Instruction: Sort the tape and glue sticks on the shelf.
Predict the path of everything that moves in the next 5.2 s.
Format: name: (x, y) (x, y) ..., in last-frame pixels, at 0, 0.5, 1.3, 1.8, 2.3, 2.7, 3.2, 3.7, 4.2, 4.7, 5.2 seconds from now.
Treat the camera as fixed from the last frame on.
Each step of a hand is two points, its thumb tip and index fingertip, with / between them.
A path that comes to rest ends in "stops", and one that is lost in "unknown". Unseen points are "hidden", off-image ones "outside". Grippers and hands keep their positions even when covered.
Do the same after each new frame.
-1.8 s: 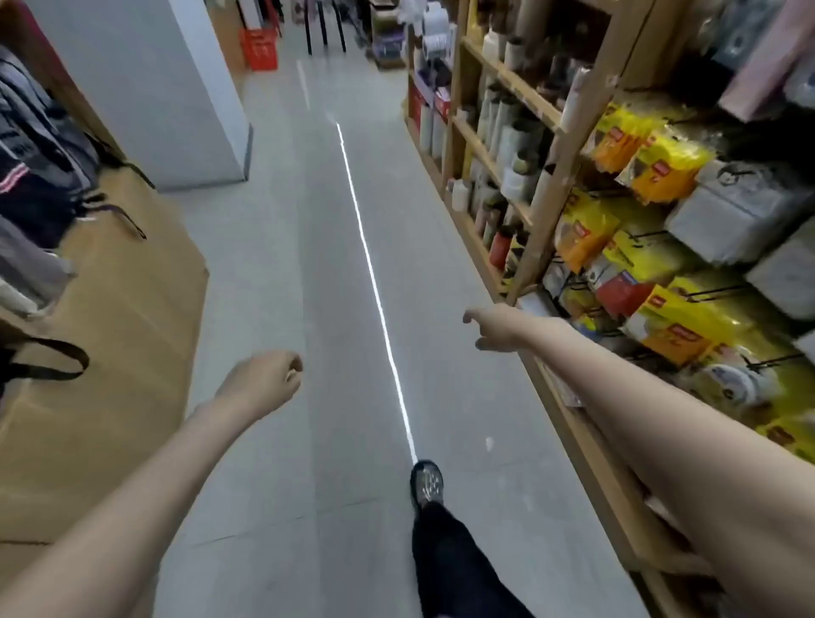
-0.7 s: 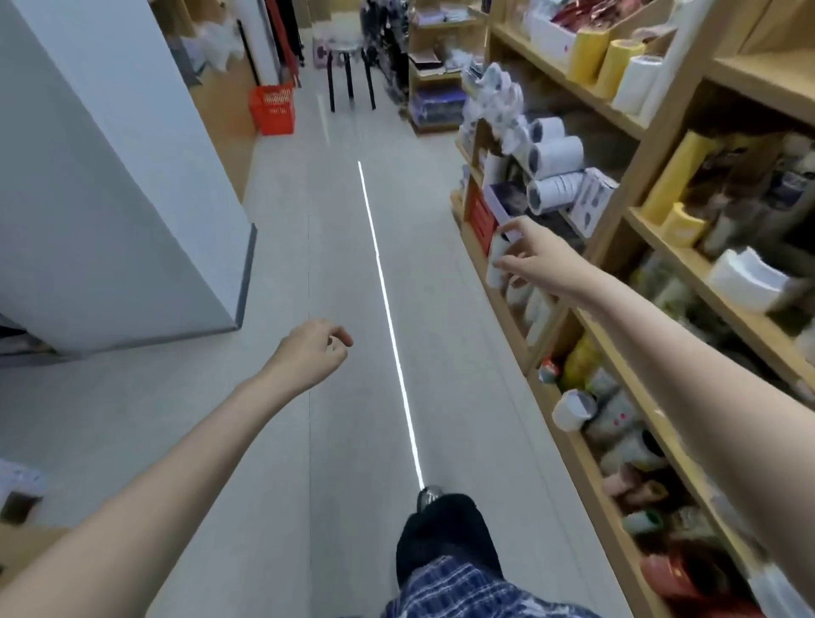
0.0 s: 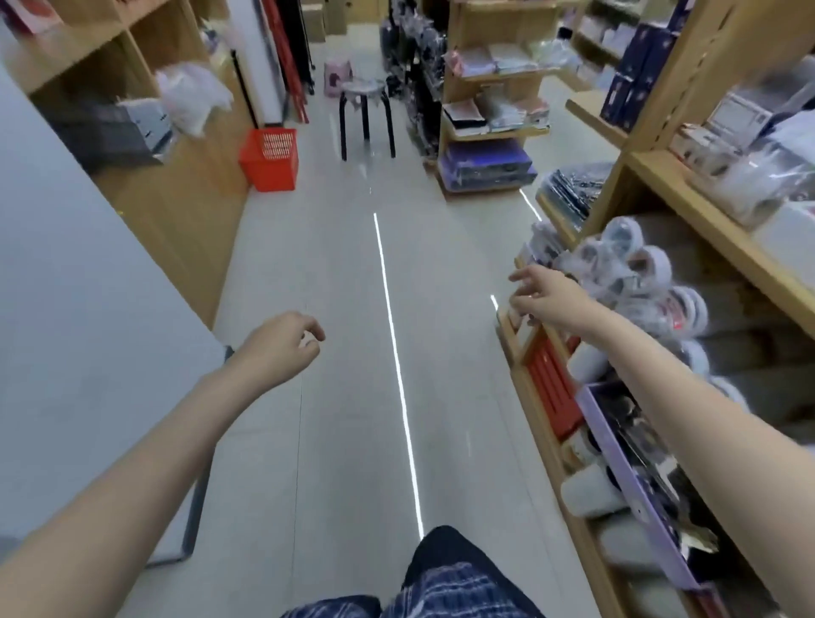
left hand: (312, 336)/(323, 334) (338, 129)/(343, 134) (355, 18)/(357, 23) outside outside outside outside outside outside outside outside
right hand: (510, 298)/(506, 277) (418, 102)/(415, 99) (413, 13)/(413, 14) outside outside outside outside outside outside outside outside

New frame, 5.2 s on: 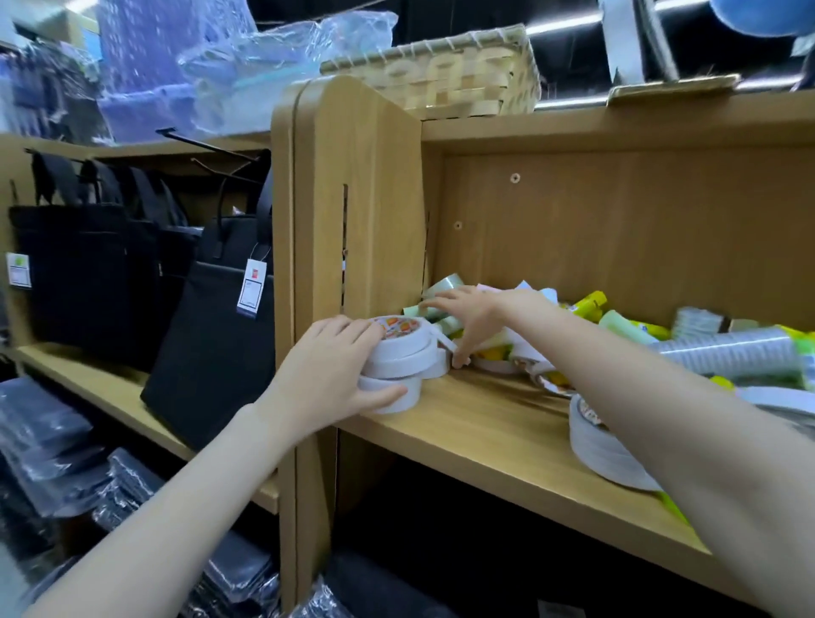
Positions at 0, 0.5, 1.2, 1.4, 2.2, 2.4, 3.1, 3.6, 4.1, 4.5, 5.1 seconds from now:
pair of pale green glue sticks: (429, 315) (447, 311) (569, 252) (595, 275) (609, 287) (619, 269) outside outside outside hidden hidden
pale pink glue stick: hidden hidden (614, 294) (646, 317) (631, 368) stops
pair of pale blue glue sticks: (520, 306) (520, 306) (520, 306) (521, 311) (509, 275) (513, 288) (706, 258) outside outside outside outside
left hand: (407, 384)/(376, 342) (416, 376)/(387, 341) (474, 356)/(487, 306) (508, 343)/(510, 293) (518, 295)/(514, 296) (540, 311)/(521, 302) (758, 288)/(713, 286) outside outside outside outside
right hand: (452, 362)/(421, 300) (463, 338)/(438, 308) (568, 275)/(562, 250) (598, 299)/(587, 275) (614, 295)/(602, 289) (627, 287)/(614, 276) outside outside outside outside outside

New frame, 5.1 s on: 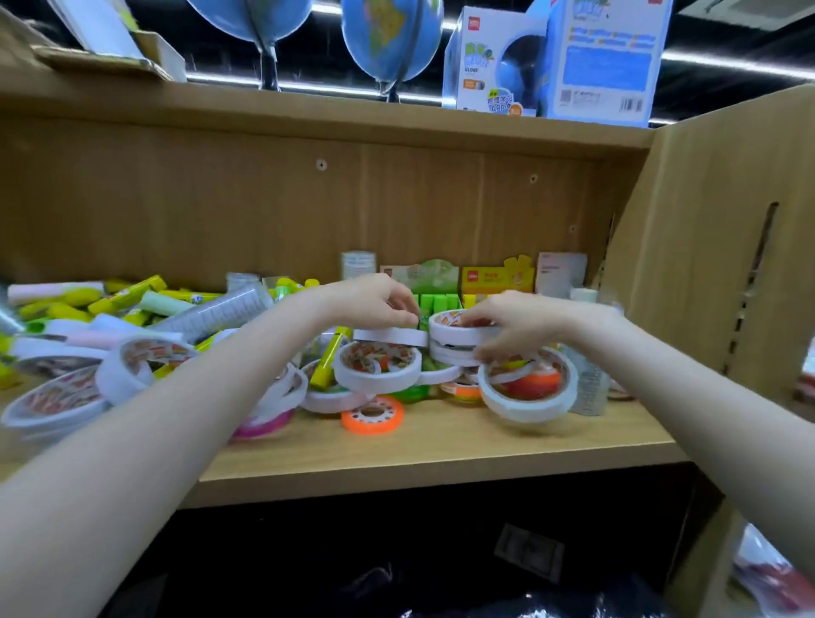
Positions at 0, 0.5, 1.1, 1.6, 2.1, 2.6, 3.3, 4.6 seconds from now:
pair of white tape rolls: (390, 335) (396, 315) (70, 229) outside stops
stack of white tape rolls: (463, 335) (469, 276) (224, 239) outside outside outside outside outside
bunch of yellow and green glue sticks: outside outside outside outside outside outside (12, 293) (160, 209)
left hand: (417, 315)/(420, 314) (391, 325)/(389, 307) (32, 250)/(17, 230) outside outside outside outside (88, 291)/(88, 280)
right hand: (471, 355)/(457, 333) (467, 298)/(475, 293) (209, 260)/(213, 246) outside outside outside (2, 339)/(10, 304) (153, 229)/(138, 214)

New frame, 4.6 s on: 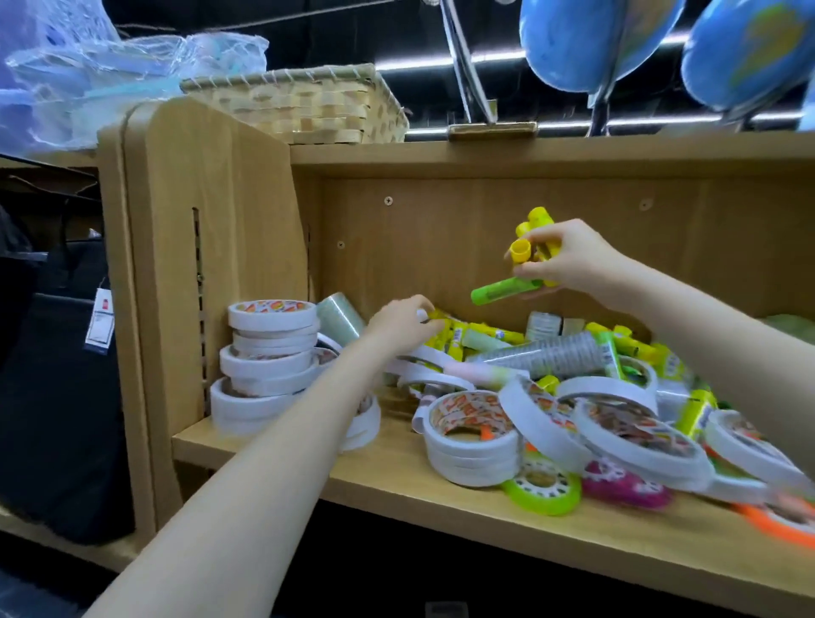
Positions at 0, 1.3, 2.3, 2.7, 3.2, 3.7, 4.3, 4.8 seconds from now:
bunch of yellow and green glue sticks: (526, 255) outside (775, 402) (776, 398) (757, 396) (778, 368) (768, 396) (768, 396)
yellow glue stick: (437, 329) (739, 358) hidden hidden hidden hidden hidden hidden
yellow glue stick: (693, 415) (693, 415) (693, 415) (695, 424) (757, 354) (751, 359) hidden hidden
bunch of white tape rolls: (762, 452) (762, 452) (762, 452) (762, 452) (762, 452) (762, 452) (777, 453) outside
left hand: (440, 321)/(429, 311) (741, 346)/(756, 330) (747, 369)/(751, 371) (711, 406)/(705, 391) (740, 333)/(746, 323) (751, 343)/(751, 330) (708, 385)/(715, 394) (722, 513)/(645, 475)
right hand: (512, 273)/(506, 259) outside/(792, 371) (784, 376)/(773, 366) (796, 409)/(767, 382) outside/(799, 340) (801, 380)/(810, 350) outside/(787, 441) outside

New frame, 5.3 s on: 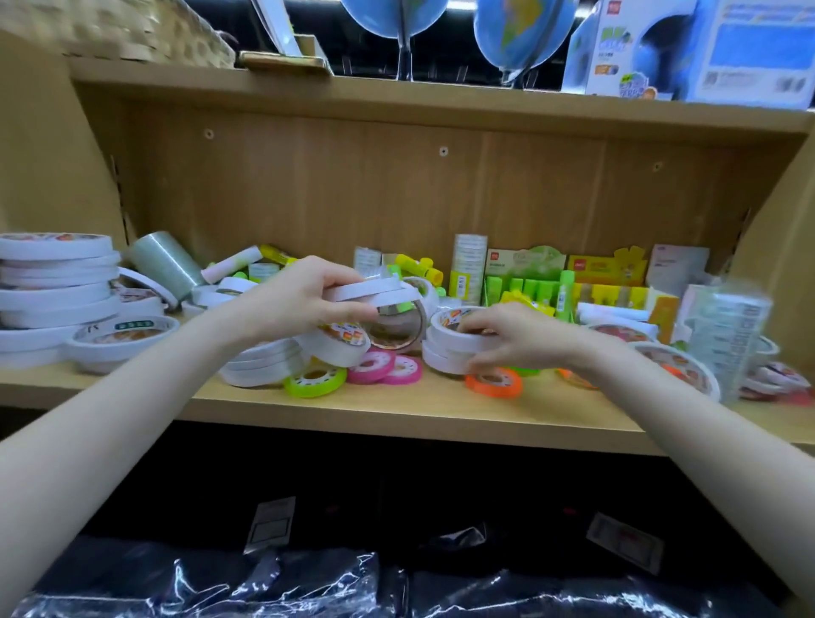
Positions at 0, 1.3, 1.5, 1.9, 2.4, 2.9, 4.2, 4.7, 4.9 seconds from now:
bunch of white tape rolls: (369, 299) (216, 235) (216, 252) (110, 294) (128, 294) (122, 296) stops
bunch of white tape rolls: (460, 339) (354, 310) (356, 299) (265, 237) (225, 204) (50, 212) (53, 203) (54, 204) (38, 200)
stack of clear tape rolls: (166, 265) (166, 265) (166, 265) (166, 265) (166, 265) (166, 265) (166, 265) (164, 246) (181, 219)
left hand: (384, 310)/(367, 325) (220, 248)/(201, 264) (217, 268)/(198, 278) (105, 311)/(109, 298) (155, 298)/(121, 315) (52, 238)/outside (41, 230)/(35, 171) (41, 230)/(31, 166) (21, 230)/(9, 155)
right hand: (468, 364)/(472, 351) (358, 365)/(366, 345) (363, 340)/(372, 329) (270, 264)/(285, 253) (231, 228)/(240, 218) (50, 235)/(59, 198) (171, 230)/(155, 210) (148, 254)/(167, 214) (169, 224)/(192, 187)

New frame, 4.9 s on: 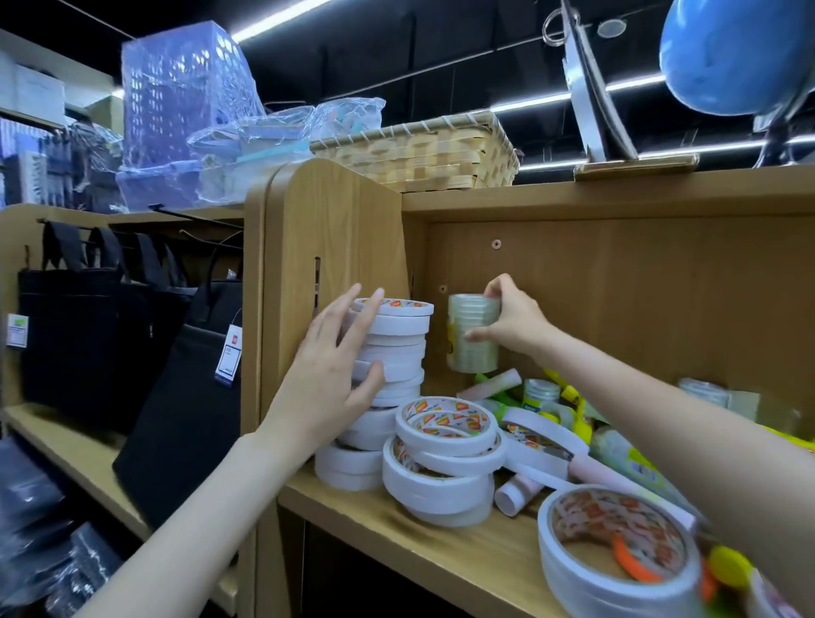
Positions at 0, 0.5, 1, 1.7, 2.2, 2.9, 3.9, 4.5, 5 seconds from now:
stack of white tape rolls: (395, 385) (410, 375) (412, 368) hidden hidden hidden hidden hidden hidden
bunch of white tape rolls: (448, 435) (448, 435) (448, 435) (454, 433) (453, 416) (393, 351) stops
bunch of white tape rolls: (393, 330) (415, 330) (422, 327) (476, 366) stops
stack of clear tape rolls: (472, 333) (519, 352) (554, 368) (512, 366) (548, 364) (556, 369) (461, 429) (462, 421) (461, 420)
bright green glue stick: hidden hidden hidden hidden hidden (481, 435) (494, 409) (491, 351) (489, 375)
left hand: (379, 359)/(380, 289) (386, 426)/(416, 353) (399, 420)/(417, 349) (476, 536)/(442, 469) (439, 503)/(436, 477) (392, 408)/(385, 363) (466, 435)/(443, 378) (469, 412)/(437, 368) (468, 411)/(435, 368)
right hand: (461, 338)/(486, 300) (507, 359)/(532, 316) (540, 371)/(563, 332) (493, 365)/(521, 326) (523, 364)/(551, 322) (533, 370)/(557, 327) (493, 412)/(475, 410) (485, 358)/(486, 359) (477, 402)/(492, 386)

